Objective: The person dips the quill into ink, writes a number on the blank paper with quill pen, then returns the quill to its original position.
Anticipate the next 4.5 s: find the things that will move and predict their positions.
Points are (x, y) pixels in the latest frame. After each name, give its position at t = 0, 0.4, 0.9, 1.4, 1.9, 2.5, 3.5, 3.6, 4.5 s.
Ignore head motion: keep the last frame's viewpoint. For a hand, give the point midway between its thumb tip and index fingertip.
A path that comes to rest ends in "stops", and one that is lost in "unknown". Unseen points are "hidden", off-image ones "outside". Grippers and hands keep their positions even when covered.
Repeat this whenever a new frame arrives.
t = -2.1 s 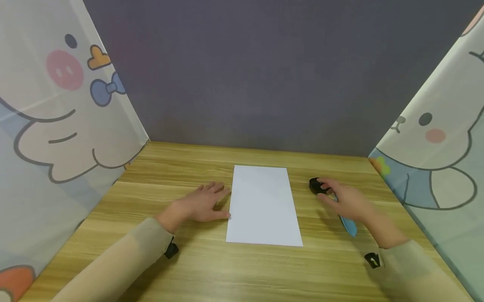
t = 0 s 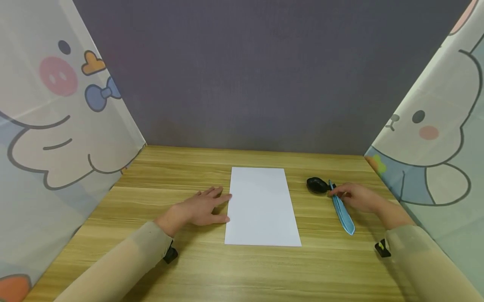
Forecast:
blue feather quill pen: (341, 210) (342, 210) (338, 205) (346, 182) (358, 168) (355, 170) (346, 171) (346, 171) (341, 166)
right hand: (339, 200) (339, 201) (343, 198) (345, 188) (345, 177) (343, 176) (335, 179) (335, 179) (328, 171)

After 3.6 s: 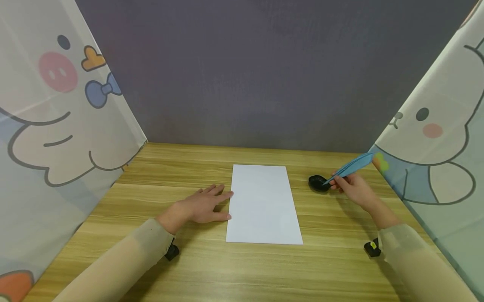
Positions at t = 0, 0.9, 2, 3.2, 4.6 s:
blue feather quill pen: (349, 169) (343, 163) (295, 151) (287, 152) (288, 153)
right hand: (337, 177) (330, 168) (282, 162) (275, 160) (277, 160)

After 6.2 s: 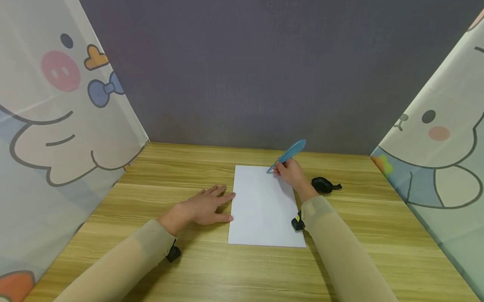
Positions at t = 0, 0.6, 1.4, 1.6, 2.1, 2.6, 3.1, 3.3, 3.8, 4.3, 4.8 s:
blue feather quill pen: (287, 155) (285, 156) (279, 157) (278, 158) (273, 159) (271, 161) (267, 164) (265, 165) (264, 167) (262, 170) (260, 173)
right hand: (277, 162) (275, 163) (269, 167) (267, 169) (262, 170) (260, 173) (256, 177) (255, 178) (253, 181) (252, 184) (250, 188)

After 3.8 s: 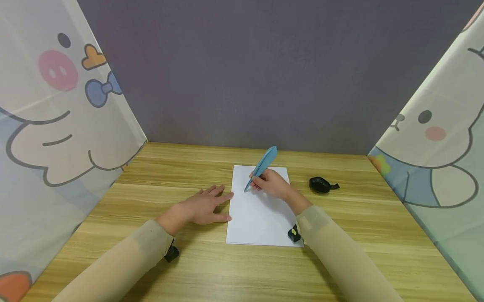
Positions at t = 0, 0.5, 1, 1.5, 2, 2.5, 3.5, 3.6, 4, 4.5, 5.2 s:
blue feather quill pen: (262, 167) (260, 170) (258, 173) (257, 177) (257, 181) (259, 185) (269, 193) (270, 194) (276, 195) (283, 196) (293, 195)
right hand: (251, 181) (250, 184) (248, 187) (247, 193) (247, 198) (250, 203) (260, 211) (262, 212) (268, 213) (275, 214) (287, 214)

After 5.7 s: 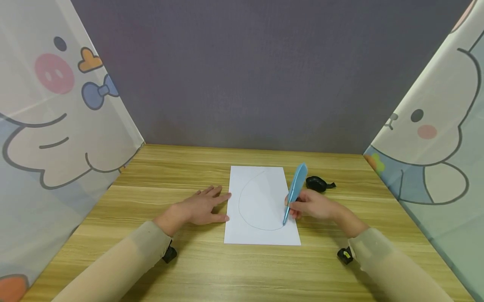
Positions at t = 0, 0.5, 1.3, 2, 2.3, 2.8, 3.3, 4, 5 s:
blue feather quill pen: (295, 192) (299, 187) (300, 176) (297, 170) (297, 169) (292, 168) (285, 168) (277, 167) (267, 168)
right hand: (290, 211) (294, 205) (294, 194) (290, 185) (288, 184) (283, 181) (276, 180) (268, 180) (257, 183)

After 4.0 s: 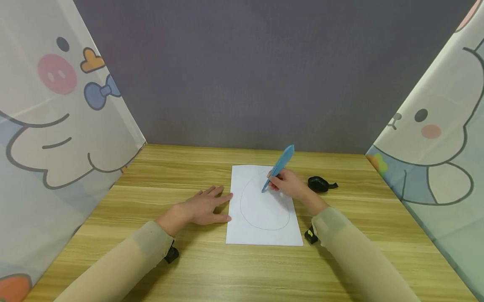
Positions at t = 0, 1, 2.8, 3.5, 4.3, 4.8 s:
blue feather quill pen: (279, 167) (268, 168) (255, 175) (278, 169) (318, 173) (332, 175)
right hand: (270, 180) (259, 183) (245, 190) (266, 182) (306, 184) (321, 184)

